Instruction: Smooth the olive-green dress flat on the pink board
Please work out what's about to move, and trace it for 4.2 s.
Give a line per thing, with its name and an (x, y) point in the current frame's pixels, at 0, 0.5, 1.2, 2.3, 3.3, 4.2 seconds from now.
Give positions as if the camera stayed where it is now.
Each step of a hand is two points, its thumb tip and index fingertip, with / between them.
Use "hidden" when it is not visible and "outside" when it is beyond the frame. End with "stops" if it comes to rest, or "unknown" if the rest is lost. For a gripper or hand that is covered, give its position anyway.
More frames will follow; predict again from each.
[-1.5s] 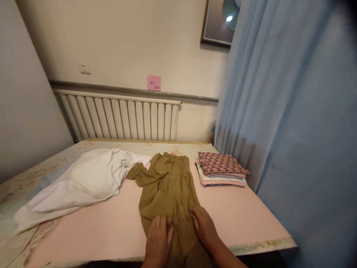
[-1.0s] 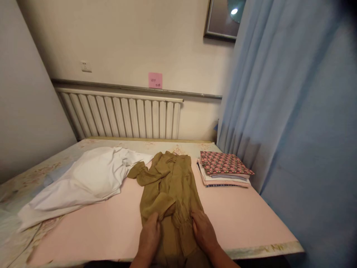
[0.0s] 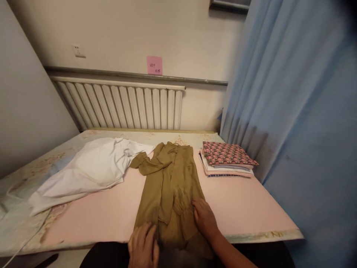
olive-green dress: (172, 189) (172, 190) (173, 190) (172, 191) (169, 194) (168, 196)
left hand: (151, 241)/(156, 228) (150, 235)/(153, 228) (147, 225)/(148, 223) (125, 222)/(125, 221) (124, 221)/(124, 221) (120, 224)/(121, 222)
right hand: (198, 208)/(191, 204) (198, 208)/(192, 204) (198, 208)/(192, 204) (198, 209)/(192, 205) (165, 224)/(165, 226) (163, 265)/(165, 261)

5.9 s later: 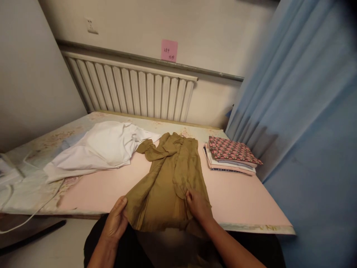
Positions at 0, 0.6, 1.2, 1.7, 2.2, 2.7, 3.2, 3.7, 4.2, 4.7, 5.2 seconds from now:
right hand: (190, 195)/(188, 197) (216, 182)/(213, 180) (184, 202)/(180, 204) (183, 204)/(180, 206) (178, 206)/(176, 207) (174, 207)/(174, 208) (172, 210)/(172, 210) (176, 206)/(174, 208) (179, 205)/(177, 207) (181, 202)/(179, 201) (174, 202)/(176, 201)

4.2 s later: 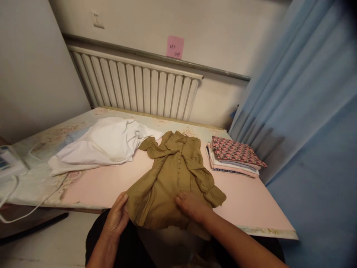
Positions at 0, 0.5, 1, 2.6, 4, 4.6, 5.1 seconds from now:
olive-green dress: (176, 179) (175, 179) (175, 179) (175, 180) (177, 175) (176, 171) (175, 169)
left hand: (131, 196)/(131, 193) (132, 196)/(131, 194) (132, 196)/(131, 194) (131, 196)/(131, 194) (159, 183)/(160, 174) (169, 186)/(174, 178) (171, 187)/(176, 178)
right hand: (180, 204)/(178, 206) (183, 201)/(181, 200) (176, 200)/(178, 200) (172, 218)/(176, 221) (165, 207)/(166, 189) (181, 184)/(176, 181) (171, 167)/(171, 158)

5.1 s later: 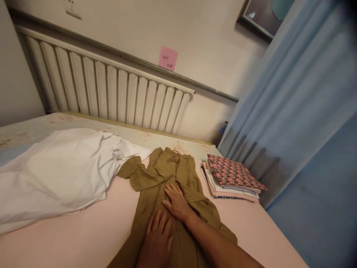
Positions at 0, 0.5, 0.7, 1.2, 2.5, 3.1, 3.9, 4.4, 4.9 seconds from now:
left hand: (166, 236)/(172, 218) (166, 236)/(172, 219) (165, 235)/(172, 219) (166, 237)/(179, 223) stops
right hand: (165, 201)/(165, 188) (189, 191)/(186, 182) (191, 191)/(188, 182) (185, 195)/(177, 188) (182, 181)/(177, 175) (180, 180)/(177, 172) (181, 180)/(178, 172) (180, 180)/(177, 175) (178, 177)/(177, 177)

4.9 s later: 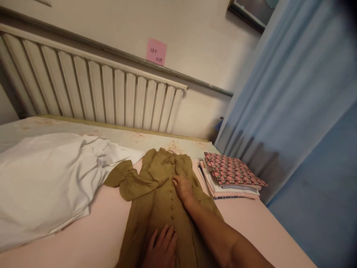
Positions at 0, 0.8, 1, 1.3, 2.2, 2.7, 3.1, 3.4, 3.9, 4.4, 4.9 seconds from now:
left hand: (170, 247)/(177, 234) (168, 247)/(178, 234) (169, 248)/(178, 235) (169, 249)/(178, 235) (169, 250)/(178, 235) (168, 250)/(179, 235) (165, 254)/(179, 235) (166, 254)/(179, 235) (168, 253)/(179, 235) stops
right hand: (174, 180)/(173, 179) (174, 179)/(173, 180) (173, 179)/(173, 178) (174, 179)/(173, 178) (175, 179)/(173, 177) (174, 182)/(173, 178) (174, 185)/(173, 179) (174, 185)/(173, 181) (173, 185)/(172, 187) (170, 203)/(172, 189) (168, 213)/(171, 190)

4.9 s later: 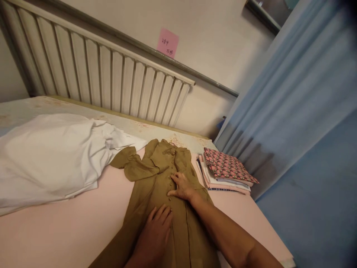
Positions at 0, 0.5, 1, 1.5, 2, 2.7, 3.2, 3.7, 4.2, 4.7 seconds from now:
olive-green dress: (167, 197) (166, 196) (167, 194) (167, 194) (168, 200) (171, 209) (172, 212) stops
left hand: (165, 228)/(175, 215) (164, 228)/(175, 214) (163, 228)/(175, 215) (164, 227)/(175, 215) (161, 228)/(171, 214) (166, 229)/(171, 212) (166, 237)/(168, 217) (142, 242)/(147, 222) (109, 263)/(109, 262) outside
right hand: (166, 196)/(170, 177) (167, 194)/(170, 177) (173, 185)/(170, 178) (173, 185)/(169, 178) (174, 200)/(169, 189) (180, 238)/(177, 219) stops

